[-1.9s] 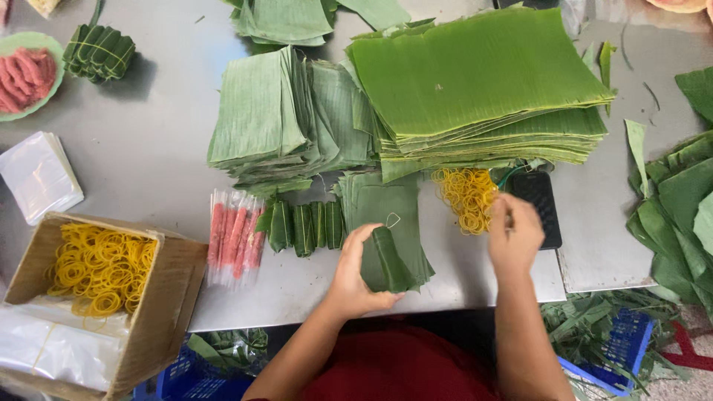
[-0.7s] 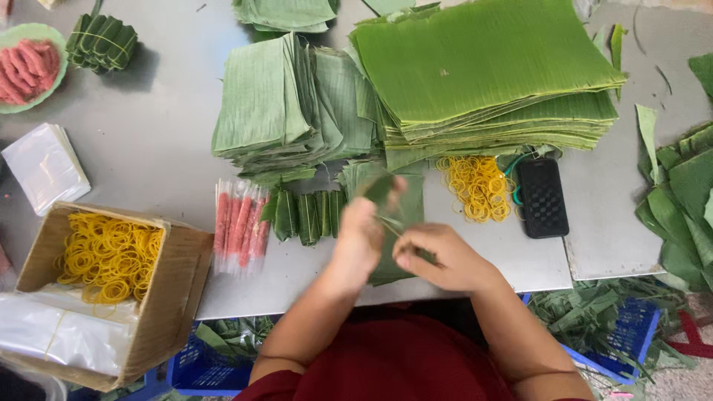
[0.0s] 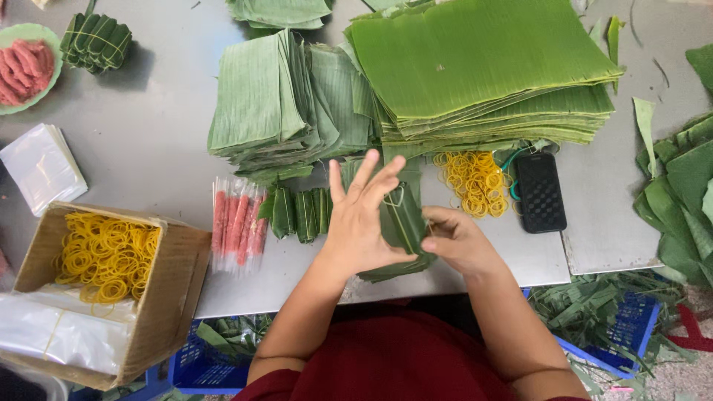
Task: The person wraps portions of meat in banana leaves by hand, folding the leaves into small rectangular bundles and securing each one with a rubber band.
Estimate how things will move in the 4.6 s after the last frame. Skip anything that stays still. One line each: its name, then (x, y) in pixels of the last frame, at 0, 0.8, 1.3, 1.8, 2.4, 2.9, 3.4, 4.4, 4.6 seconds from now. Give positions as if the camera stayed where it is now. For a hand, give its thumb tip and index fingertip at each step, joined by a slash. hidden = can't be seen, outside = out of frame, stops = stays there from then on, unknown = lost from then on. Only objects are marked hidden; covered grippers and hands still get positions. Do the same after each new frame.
banana leaf bundle: (408, 226) (407, 221) (378, 194) (370, 213) (293, 207) (290, 213) stops
large banana leaf sheet: (481, 57) (481, 57) (481, 57) (481, 57) (479, 45) (434, 102) (556, 49) (495, 72) (495, 72)
torn banana leaf piece: hidden hidden hidden hidden hidden hidden (281, 147) (415, 219) (429, 179)
yellow rubber band: (404, 226) (412, 224) (378, 185) (371, 210) hidden hidden hidden hidden hidden
left hand: (421, 252)/(393, 182) (387, 259)/(412, 188) (380, 195)/(374, 163) (360, 204)/(365, 180) (315, 210)/(282, 185) (364, 142)/(372, 135) (281, 169)/(280, 154) (352, 283)/(362, 278) (402, 236)/(406, 227)
right hand: (425, 243)/(406, 216) (436, 201)/(421, 203) (399, 214)/(399, 202) (383, 231)/(386, 227) (406, 107)/(414, 106) (400, 207)/(403, 187) (535, 116)/(530, 85) (434, 171)/(428, 169) (438, 187)/(426, 185)

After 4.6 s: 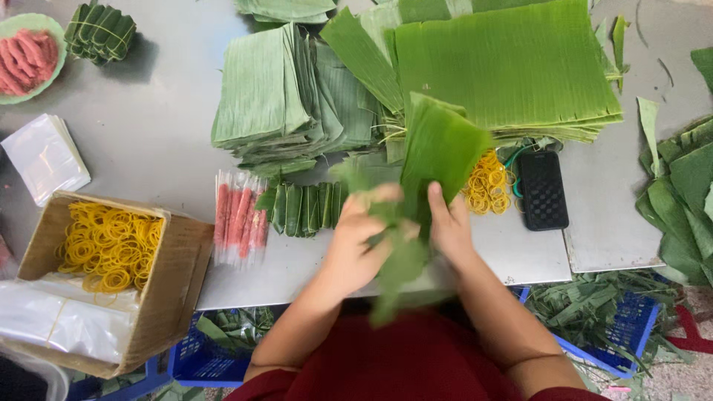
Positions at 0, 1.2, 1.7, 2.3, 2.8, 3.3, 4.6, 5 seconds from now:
torn banana leaf piece: (429, 178) (391, 274) (387, 209) (394, 219) (391, 216) (392, 218) (372, 211) hidden
plastic-wrapped meat stick: hidden hidden (231, 194) (383, 230) (391, 236) hidden hidden hidden
banana leaf wrapper bundle: (380, 187) (380, 187) (380, 187) (380, 187) (380, 187) (380, 187) (374, 208) (355, 217)
left hand: (402, 234)/(406, 225) (399, 271)/(396, 265) (244, 207)/(233, 204) (355, 225)/(368, 227) (387, 251)/(384, 234) (386, 230)/(385, 222) (366, 264)/(378, 245) (379, 245)/(382, 237)
right hand: (439, 186)/(426, 185) (398, 248)/(404, 241) (388, 248)/(371, 232) (408, 229)/(409, 241) (401, 254)/(400, 236) (402, 237)/(403, 227) (387, 221)/(385, 205) (399, 250)/(393, 225)

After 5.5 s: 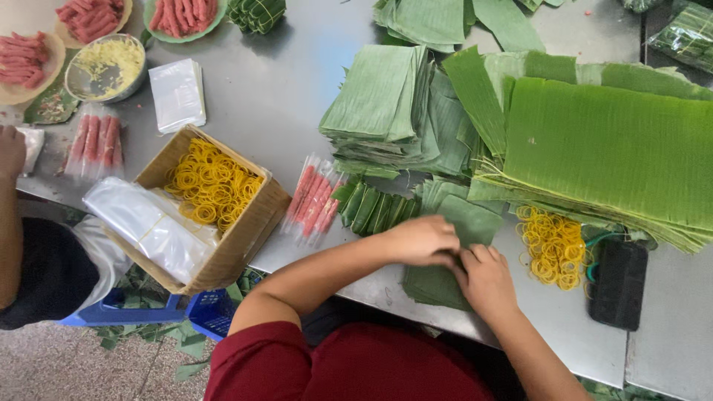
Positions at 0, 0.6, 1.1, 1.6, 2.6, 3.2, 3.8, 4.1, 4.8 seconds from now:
banana leaf wrapper bundle: (462, 232) (467, 231) (469, 231) (474, 233) (494, 287) (481, 312) (481, 301) (493, 315) (476, 293)
left hand: (449, 257)/(451, 247) (453, 248)/(457, 240) (452, 242)/(463, 220) (468, 244)/(471, 219) (462, 324)/(493, 252) (459, 312)/(478, 292) (464, 337)/(476, 268) (463, 321)/(505, 288) (462, 321)/(474, 262)
right hand: (453, 271)/(459, 256) (458, 257)/(465, 245) (471, 259)/(468, 237) (477, 248)/(486, 224) (482, 324)/(499, 272) (467, 317)/(471, 300) (496, 298)/(490, 283) (498, 299)/(488, 292) (539, 255)/(542, 253)

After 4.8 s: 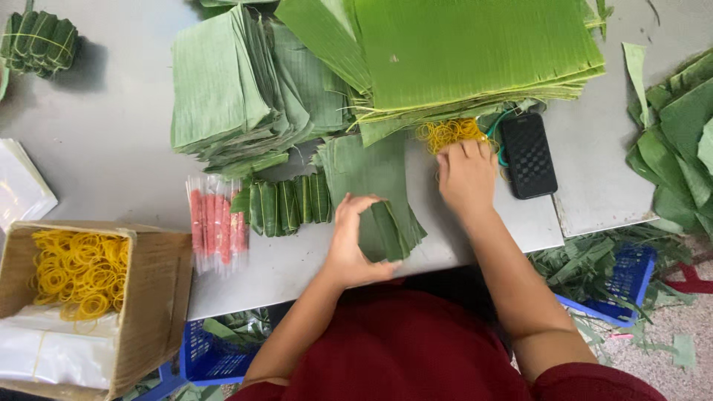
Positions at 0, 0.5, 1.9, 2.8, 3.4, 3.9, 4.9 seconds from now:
large banana leaf sheet: (474, 45) (474, 45) (474, 45) (462, 54) (413, 121) (556, 18) (484, 44)
banana leaf wrapper bundle: (388, 231) (394, 234) (380, 235) (289, 187) stops
torn banana leaf piece: hidden hidden hidden hidden (315, 140) (76, 263) (379, 270)
yellow rubber band: hidden (393, 209) (377, 235) hidden hidden hidden hidden
left hand: (394, 258)/(376, 202) (389, 271)/(379, 208) (394, 270)/(379, 200) (315, 207)/(311, 182) (355, 184)/(367, 171) (96, 242)/(78, 229) (388, 240)/(397, 234)
right hand: (437, 159)/(439, 156) (412, 208)/(410, 224) (394, 229)/(377, 215) (440, 119)/(439, 130) (447, 154)/(446, 138) (597, 29)/(584, 24) (380, 235)/(383, 216)

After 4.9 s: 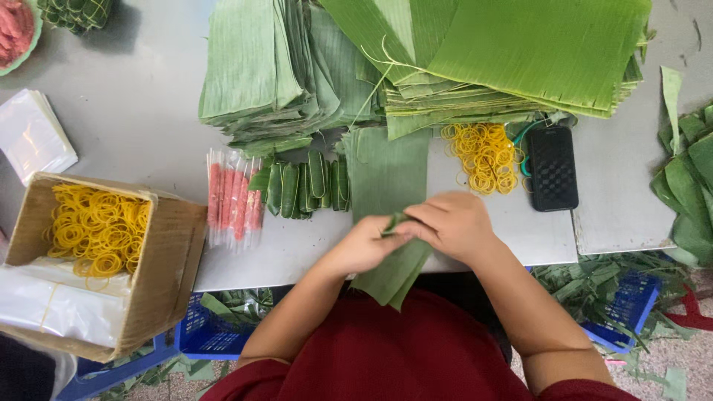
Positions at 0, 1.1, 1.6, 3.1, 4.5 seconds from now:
torn banana leaf piece: (396, 265) (391, 178) (390, 178) (389, 167) hidden
plastic-wrapped meat stick: hidden (261, 180) (391, 199) hidden hidden
left hand: (408, 237)/(418, 232) (273, 188)/(265, 186) (368, 196)/(369, 199) (377, 183)/(376, 177) (389, 192)/(388, 174)
right hand: (403, 230)/(408, 212) (380, 219)/(378, 193) (414, 199)/(418, 214) (397, 184)/(393, 171) (399, 215)/(397, 194)

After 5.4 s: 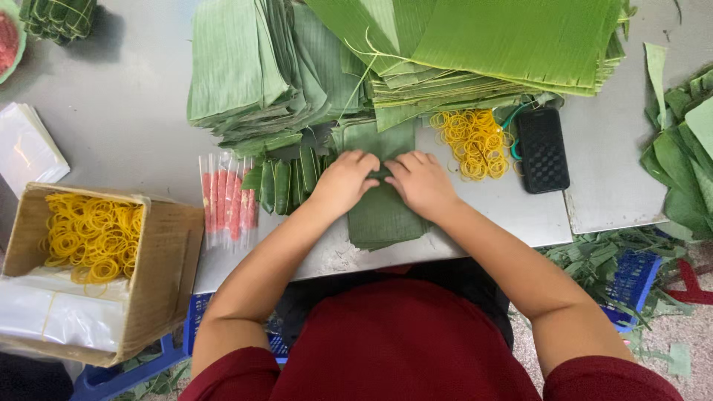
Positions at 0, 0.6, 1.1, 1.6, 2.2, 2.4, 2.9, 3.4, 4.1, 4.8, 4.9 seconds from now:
banana leaf wrapper bundle: (381, 167) (378, 143) (379, 187) (402, 199) (398, 214) (399, 223) (398, 224) (421, 224) (407, 210) (374, 183) (378, 187)
left hand: (378, 183)/(374, 166) (376, 154)/(370, 132) (396, 186)/(389, 168) (396, 224)/(393, 164) (393, 221)/(402, 179) (386, 230)/(412, 193) (402, 225)/(415, 194) (407, 255)/(419, 193) (412, 246)/(395, 182) (395, 224)/(368, 158) (387, 224)/(370, 160)
right hand: (389, 182)/(387, 163) (390, 152)/(389, 129) (398, 200)/(397, 161) (401, 243)/(405, 189) (397, 233)/(390, 199) (397, 235)/(393, 220) (402, 227)/(398, 208) (430, 201)/(423, 199) (450, 169)/(453, 169) (401, 235)/(398, 233) (396, 232)/(397, 232)

